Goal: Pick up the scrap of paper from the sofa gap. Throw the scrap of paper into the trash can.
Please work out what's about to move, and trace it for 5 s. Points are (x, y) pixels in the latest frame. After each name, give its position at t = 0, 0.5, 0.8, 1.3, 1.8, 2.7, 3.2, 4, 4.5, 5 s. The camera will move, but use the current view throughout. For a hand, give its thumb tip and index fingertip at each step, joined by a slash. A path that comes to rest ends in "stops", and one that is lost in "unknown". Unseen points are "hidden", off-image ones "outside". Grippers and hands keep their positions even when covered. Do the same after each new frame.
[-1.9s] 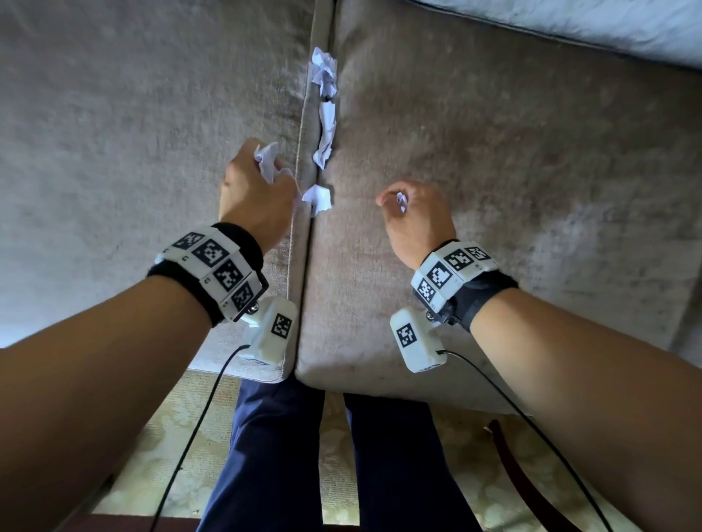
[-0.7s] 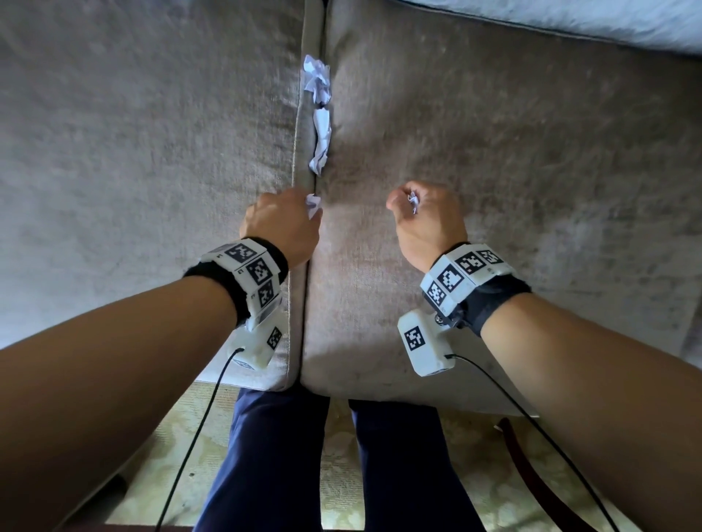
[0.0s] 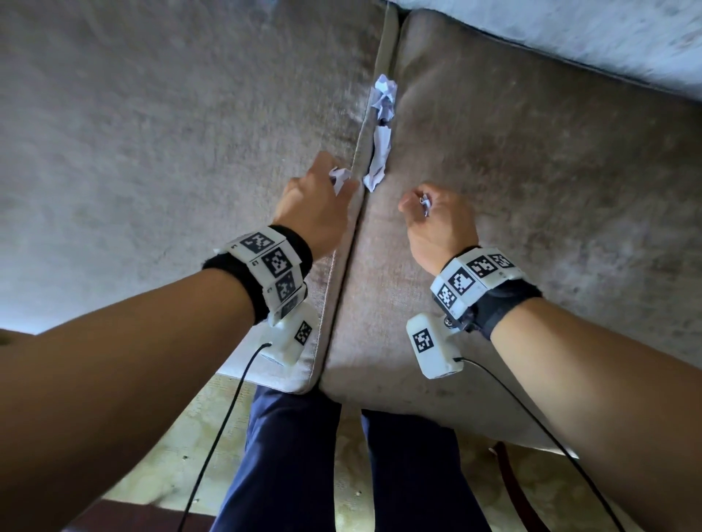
small wad of white paper: (426, 204) (429, 177) (438, 176) (453, 173) (469, 171) (516, 194) (486, 191) (176, 379) outside hidden
small white paper scrap: (339, 179) (347, 160) (312, 154) (307, 150) (332, 131) (379, 95) hidden hidden hidden hidden
long white paper scrap: (378, 157) (378, 157) (377, 152) (368, 172) (440, 175) (487, 191) (451, 197) (154, 393) outside hidden
crumpled white paper scrap: (384, 98) (384, 98) (384, 98) (384, 98) (382, 100) (389, 119) (334, 148) (28, 488) outside outside
left hand: (351, 172)/(339, 172) (372, 152)/(352, 151) (335, 143)/(319, 149) (323, 139)/(314, 149) (393, 116)/(382, 81) (393, 90)/(371, 101) (340, 144)/(334, 155) (8, 507)/outside outside outside
right hand: (408, 190)/(405, 206) (414, 162)/(412, 156) (369, 146)/(373, 141) (374, 135)/(377, 160) (455, 158)/(453, 180) (502, 177)/(506, 200) (464, 176)/(472, 206) (138, 393)/(172, 383) outside unknown

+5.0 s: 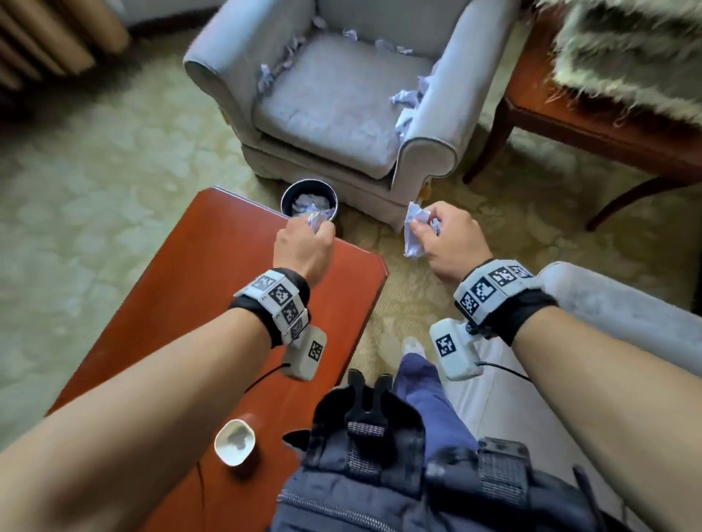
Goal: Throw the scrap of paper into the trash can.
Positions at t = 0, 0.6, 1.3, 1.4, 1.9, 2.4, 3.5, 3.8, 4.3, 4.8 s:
small wad of white paper: (435, 225) (334, 91) hidden hidden hidden hidden (304, 178) hidden hidden hidden
long white paper scrap: (415, 229) (321, 102) (260, 91) (272, 84) (310, 143) (317, 176) (311, 189) (311, 189) hidden hidden
crumpled white paper scrap: (316, 220) (225, 155) (240, 158) (246, 158) (295, 198) (315, 223) (318, 225) (318, 225) (318, 225) hidden
left hand: (323, 227)/(319, 244) (226, 135)/(232, 153) (230, 120)/(229, 131) (240, 114)/(240, 124) (289, 155)/(293, 160) (306, 188)/(298, 194) (301, 195)/(301, 199) (305, 193)/(305, 197) (295, 193)/(297, 194) (263, 265)/(262, 263)
right hand: (414, 218)/(418, 227) (321, 95)/(327, 103) (259, 90)/(266, 94) (271, 85)/(277, 89) (309, 140)/(314, 144) (316, 173)/(319, 177) (302, 183)/(303, 187) (299, 184)/(298, 186) (290, 188)/(295, 192) (256, 252)/(263, 253)

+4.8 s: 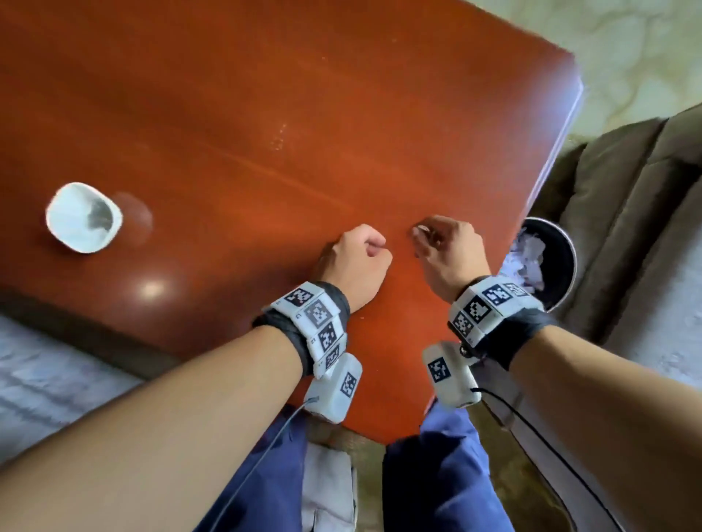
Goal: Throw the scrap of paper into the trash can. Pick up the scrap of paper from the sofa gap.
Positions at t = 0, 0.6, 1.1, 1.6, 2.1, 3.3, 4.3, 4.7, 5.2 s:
left hand: (383, 248)/(389, 242) (82, 297)/(92, 294) (46, 308)/(60, 305) outside unknown
right hand: (415, 228)/(412, 241) (83, 233)/(93, 242) (59, 242)/(66, 247) outside unknown

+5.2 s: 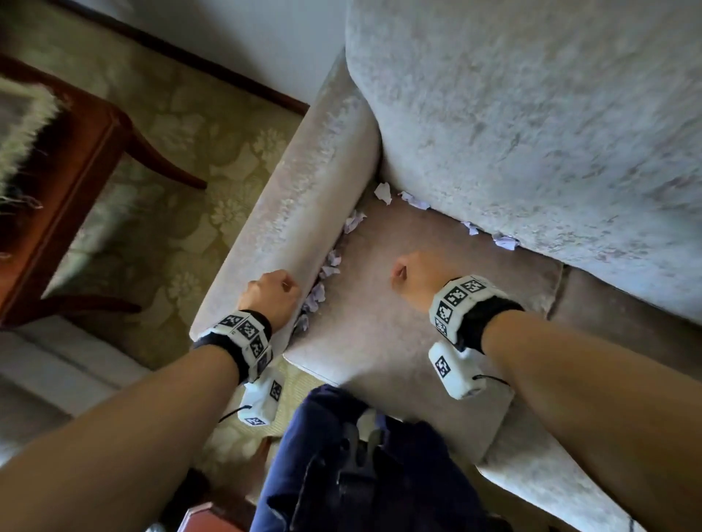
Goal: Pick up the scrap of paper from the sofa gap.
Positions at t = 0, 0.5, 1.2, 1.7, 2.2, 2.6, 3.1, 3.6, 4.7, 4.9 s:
small white paper scrap: (302, 322) hidden hidden (289, 334) (290, 331) (290, 329) (291, 326) hidden hidden hidden
crumpled white paper scrap: (310, 304) (310, 304) (310, 304) (310, 306) (318, 306) (324, 306) (332, 307) (372, 323) (373, 291) hidden
left hand: (295, 288)/(301, 291) (311, 331)/(315, 306) (304, 330)/(307, 326) (306, 342)/(309, 329) (306, 339)/(308, 330) (306, 337)/(309, 328) (315, 324)/(307, 314) (329, 303)/(311, 287) (333, 300)/(327, 313) (330, 302)/(329, 308)
right hand: (395, 278)/(394, 282) (346, 313)/(347, 319) (330, 314)/(331, 314) (313, 313)/(312, 310) (313, 304)/(315, 302) (308, 305)/(313, 306) (337, 300)/(341, 302) (372, 302)/(365, 300) (368, 295)/(364, 285) (363, 291)/(355, 277)

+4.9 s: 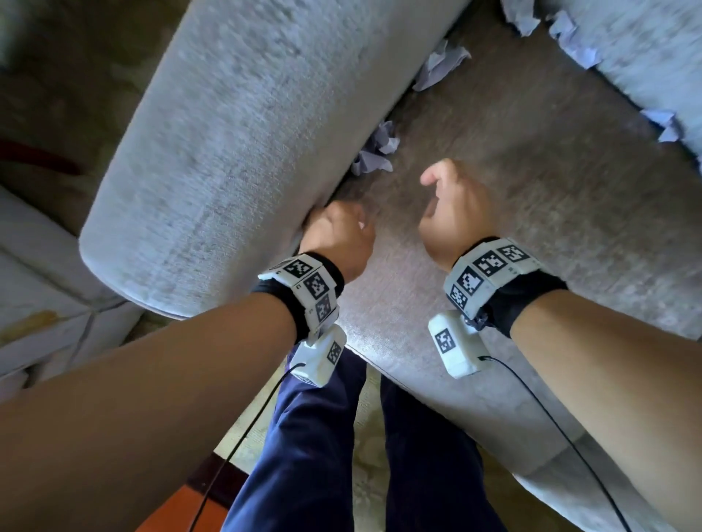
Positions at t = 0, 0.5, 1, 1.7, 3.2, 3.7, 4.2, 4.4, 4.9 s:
crumpled white paper scrap: (385, 137) (385, 137) (412, 138) (454, 140) (455, 189) (392, 185) (385, 187) stops
torn white paper scrap: (372, 162) (372, 162) (372, 162) (372, 162) (372, 162) (372, 162) (384, 140) (385, 141) (407, 134)
tiny white paper scrap: hidden hidden hidden (382, 157) (384, 199) (360, 212) stops
left hand: (368, 221)/(365, 232) (363, 217)/(355, 223) (365, 220)/(354, 228) (388, 195)/(372, 189) (381, 195)/(370, 206) (357, 220)/(356, 223) (359, 219)/(358, 218) stops
right hand: (439, 213)/(427, 181) (375, 148)/(402, 138) (388, 139)/(410, 130) (476, 120)/(468, 135) (468, 154)/(474, 154) (392, 173)/(400, 155) (379, 156)/(384, 153) (373, 160)/(378, 153) (383, 155)/(386, 149)

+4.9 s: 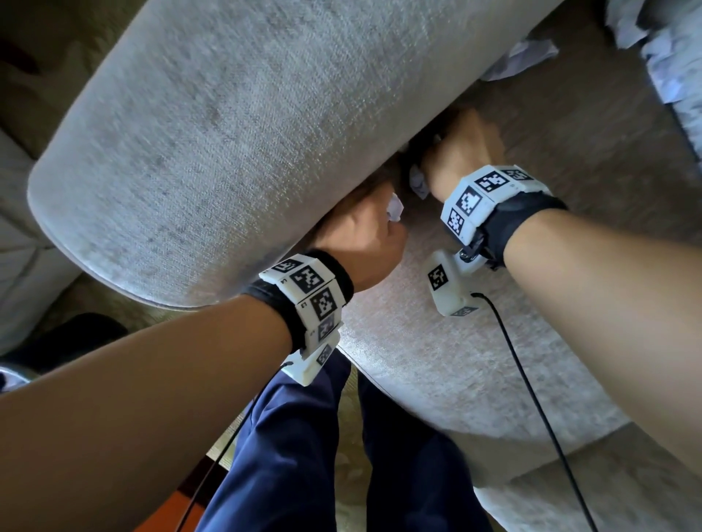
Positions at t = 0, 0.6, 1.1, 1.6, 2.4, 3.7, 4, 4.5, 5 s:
crumpled white paper scrap: (418, 182) (469, 162) (583, 181) (649, 191) (627, 183) (574, 140) (587, 146) (593, 140) (587, 67)
torn white paper scrap: (460, 129) (495, 128) (613, 162) (675, 184) (650, 183) (605, 125) (618, 132) (628, 127) (634, 42)
tiny white paper scrap: (395, 207) (451, 168) (526, 157) hidden hidden hidden hidden hidden hidden
twisted white paper scrap: (520, 58) (520, 58) (520, 58) (520, 58) (542, 66) (524, 41) (511, 50) (513, 93) (513, 109)
left hand: (390, 220)/(393, 217) (468, 156)/(441, 190) (540, 151)/(547, 153) (579, 101)/(563, 106) (562, 57)/(545, 71) (525, 74)/(511, 28) (513, 58)/(499, 56) (540, 79)/(506, 118) (528, 106)/(511, 109)
right hand: (428, 147)/(431, 141) (503, 123)/(504, 137) (622, 174)/(624, 158) (674, 167)/(654, 209) (633, 163)/(662, 197) (573, 125)/(612, 134) (584, 136)/(630, 147) (608, 123)/(617, 141) (630, 35)/outside

